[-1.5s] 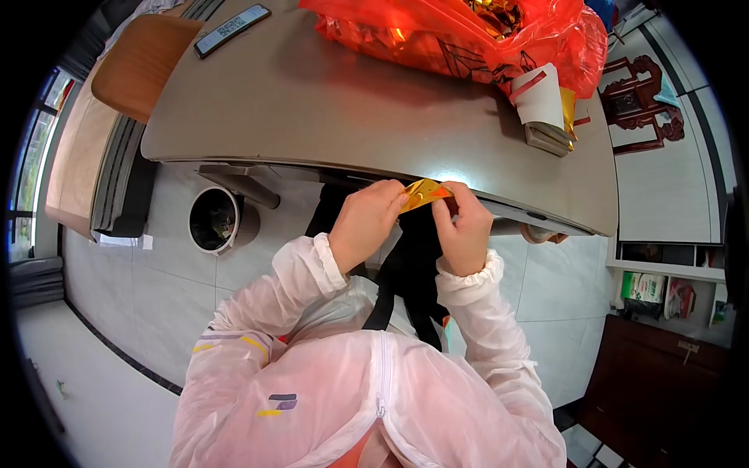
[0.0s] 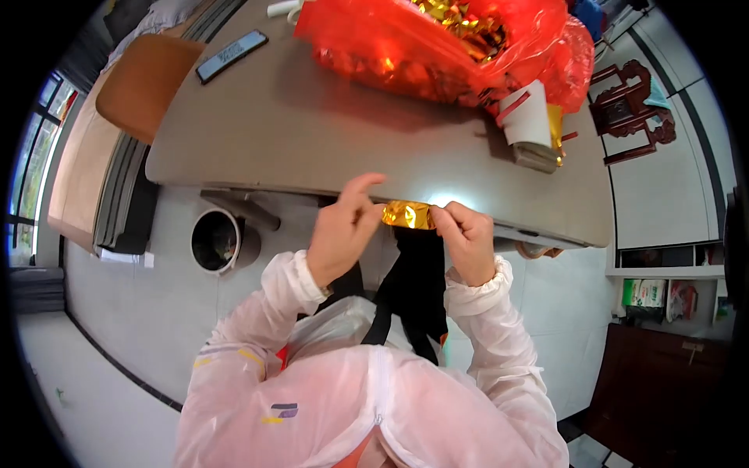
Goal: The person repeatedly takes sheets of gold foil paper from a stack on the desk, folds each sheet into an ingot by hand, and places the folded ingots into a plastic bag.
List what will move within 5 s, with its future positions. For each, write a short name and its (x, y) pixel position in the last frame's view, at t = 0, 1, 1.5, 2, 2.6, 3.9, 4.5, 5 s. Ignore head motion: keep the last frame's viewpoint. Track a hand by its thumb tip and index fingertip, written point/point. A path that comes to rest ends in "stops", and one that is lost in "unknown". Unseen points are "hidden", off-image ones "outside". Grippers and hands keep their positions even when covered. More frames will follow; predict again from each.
gold foil paper sheet: hidden hidden (463, 161) (398, 168) (396, 161) (394, 168) (396, 167) (403, 190)
left hand: (373, 204)/(376, 183) (353, 171)/(358, 152) (393, 203)/(404, 177) (375, 192)/(379, 179) (399, 222)/(409, 181) (358, 211)/(369, 177) (377, 211)/(387, 175) (357, 221)/(357, 190)
right hand: (434, 210)/(441, 225) (533, 154)/(528, 131) (485, 183)/(488, 181) (425, 195)/(424, 184) (419, 171)/(425, 161) (415, 214)/(417, 178) (421, 208)/(413, 174) (425, 208)/(429, 199)

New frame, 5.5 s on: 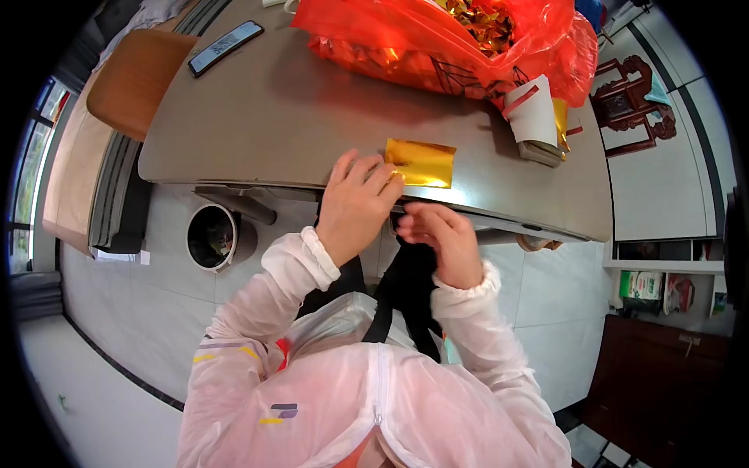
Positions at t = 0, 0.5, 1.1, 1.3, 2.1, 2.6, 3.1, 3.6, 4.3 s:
gold foil paper sheet: (420, 164) (406, 173) (405, 169) (394, 167) (400, 171) (399, 169) stops
left hand: (387, 195)/(392, 179) (380, 204)/(393, 188) (366, 163)/(385, 148) (348, 177)/(362, 155) (381, 197)/(386, 173) (383, 188)/(387, 161) (383, 166)/(386, 147) (383, 156)/(383, 141) (385, 206)/(386, 156)
right hand: (424, 212)/(407, 208) (426, 202)/(426, 181) (420, 194)/(421, 180) (413, 198)/(415, 178) (420, 200)/(421, 173) (421, 194)/(421, 168) (418, 177)/(423, 162) (419, 165)/(429, 162) (406, 203)/(424, 158)

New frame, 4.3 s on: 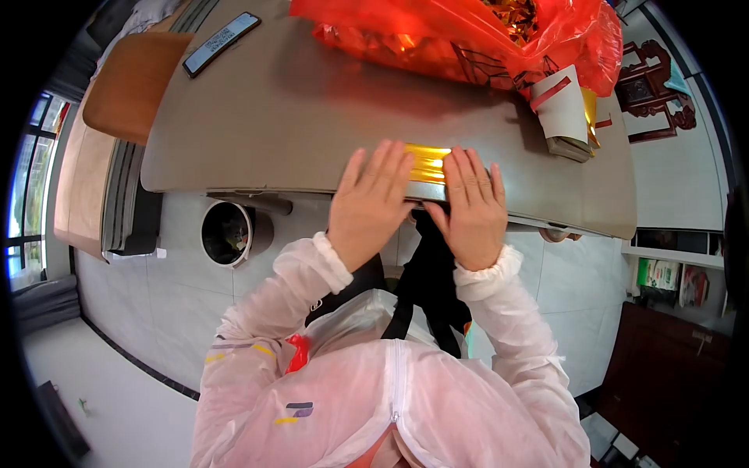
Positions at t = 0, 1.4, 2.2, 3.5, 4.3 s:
gold foil paper sheet: (425, 165) (418, 167) (430, 185) (413, 174) (415, 172)
left hand: (406, 208)/(406, 155) (376, 217)/(379, 163) (420, 184)/(449, 148) (399, 213)/(425, 195) (411, 212)/(436, 188)
right hand: (429, 204)/(448, 158) (439, 208)/(447, 169) (460, 234)/(464, 218) (444, 188)/(454, 187) (454, 198)/(449, 181)

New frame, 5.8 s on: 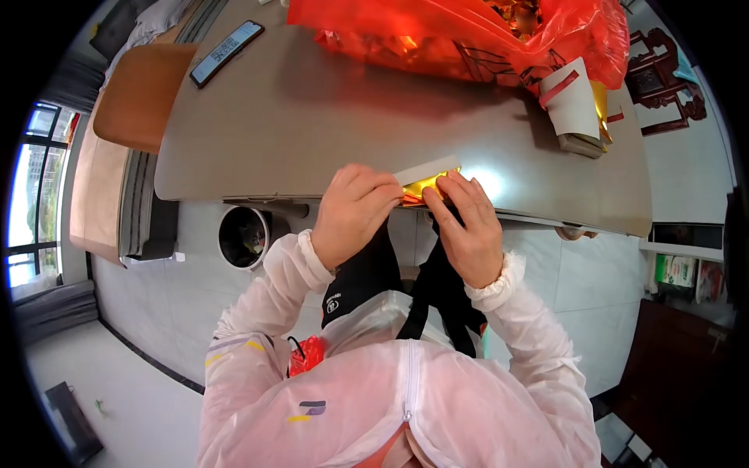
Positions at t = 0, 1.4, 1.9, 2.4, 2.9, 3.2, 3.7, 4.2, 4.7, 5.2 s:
gold foil paper sheet: (424, 183) (408, 185) (411, 182) (408, 182) (414, 187) (425, 194) (429, 198) (443, 205) (453, 209) (450, 207)
left hand: (391, 200)/(396, 190) (382, 171)/(386, 151) (392, 187)/(387, 178) (391, 185)/(384, 165) (394, 183)/(390, 172) (395, 198)/(397, 188) (405, 213)/(416, 181) (414, 210)/(414, 209) (430, 213)/(435, 226) (434, 220)/(425, 204)
right hand: (445, 216)/(431, 188) (435, 185)/(425, 171) (436, 192)/(424, 179) (430, 208)/(417, 193) (436, 179)/(431, 166) (446, 185)/(443, 176) (444, 210)/(435, 182) (466, 215)/(464, 200) (461, 226)/(453, 209) (469, 217)/(476, 216)

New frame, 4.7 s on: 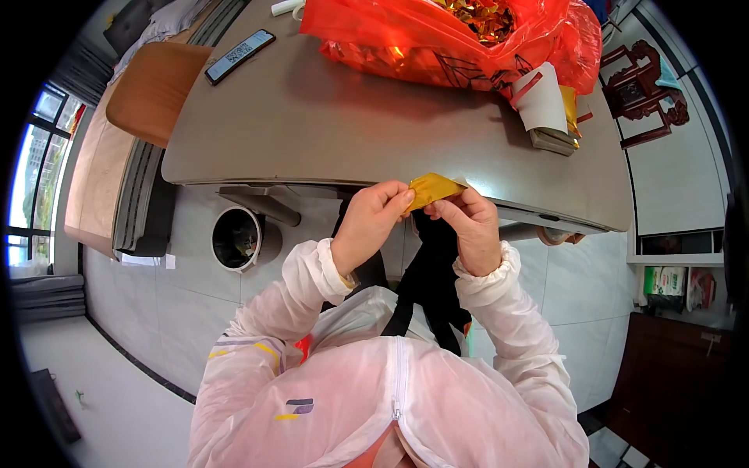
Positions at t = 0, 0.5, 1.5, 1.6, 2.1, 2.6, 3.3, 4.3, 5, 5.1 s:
gold foil paper sheet: (431, 190) (428, 188) (421, 208) (413, 209) (461, 89) hidden hidden hidden hidden hidden
gold foil paper sheet: hidden hidden hidden hidden hidden (553, 113) (508, 130) (410, 158) stops
left hand: (410, 191)/(415, 206) (414, 200)/(406, 187) (403, 201)/(417, 187) (393, 195)/(402, 182) (361, 153)/(371, 134) (355, 148)/(365, 134) (386, 180)/(388, 148) (411, 211)/(425, 179) stops
right hand: (437, 203)/(431, 190) (445, 196)/(451, 196) (434, 206)/(452, 216) (425, 216)/(446, 223) (497, 88)/(510, 116) (545, 117)/(547, 84) (508, 149)/(508, 146) (429, 167)/(433, 152) (441, 157)/(439, 147) (442, 156)/(440, 148)

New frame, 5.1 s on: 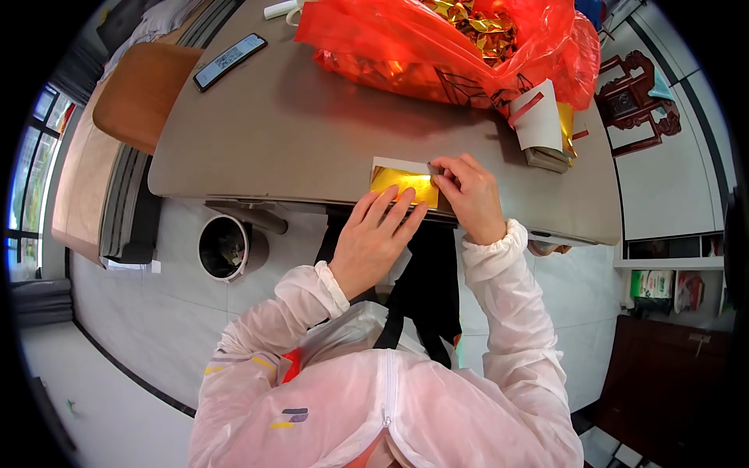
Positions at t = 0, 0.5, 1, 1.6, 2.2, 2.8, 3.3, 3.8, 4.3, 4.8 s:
gold foil paper sheet: (404, 183) (406, 177) (404, 175) (441, 192) (416, 186) (416, 184) (416, 182) (420, 179) (420, 179) (426, 180)
left hand: (402, 235)/(422, 204) (403, 228)/(416, 198) (359, 223)/(372, 196) (400, 240)/(412, 217) (397, 209)/(399, 196) (398, 210)/(403, 185) (399, 200)/(401, 173) (399, 182)/(403, 163) (404, 171)/(401, 155) (412, 198)/(421, 178)
right hand: (439, 176)/(437, 168) (432, 224)/(432, 190) (418, 228)/(410, 193) (442, 200)/(443, 187) (434, 210)/(435, 190) (434, 214)/(436, 189) (435, 203)/(433, 179) (436, 189)/(443, 178) (438, 182)/(447, 179) (446, 182)/(448, 171)

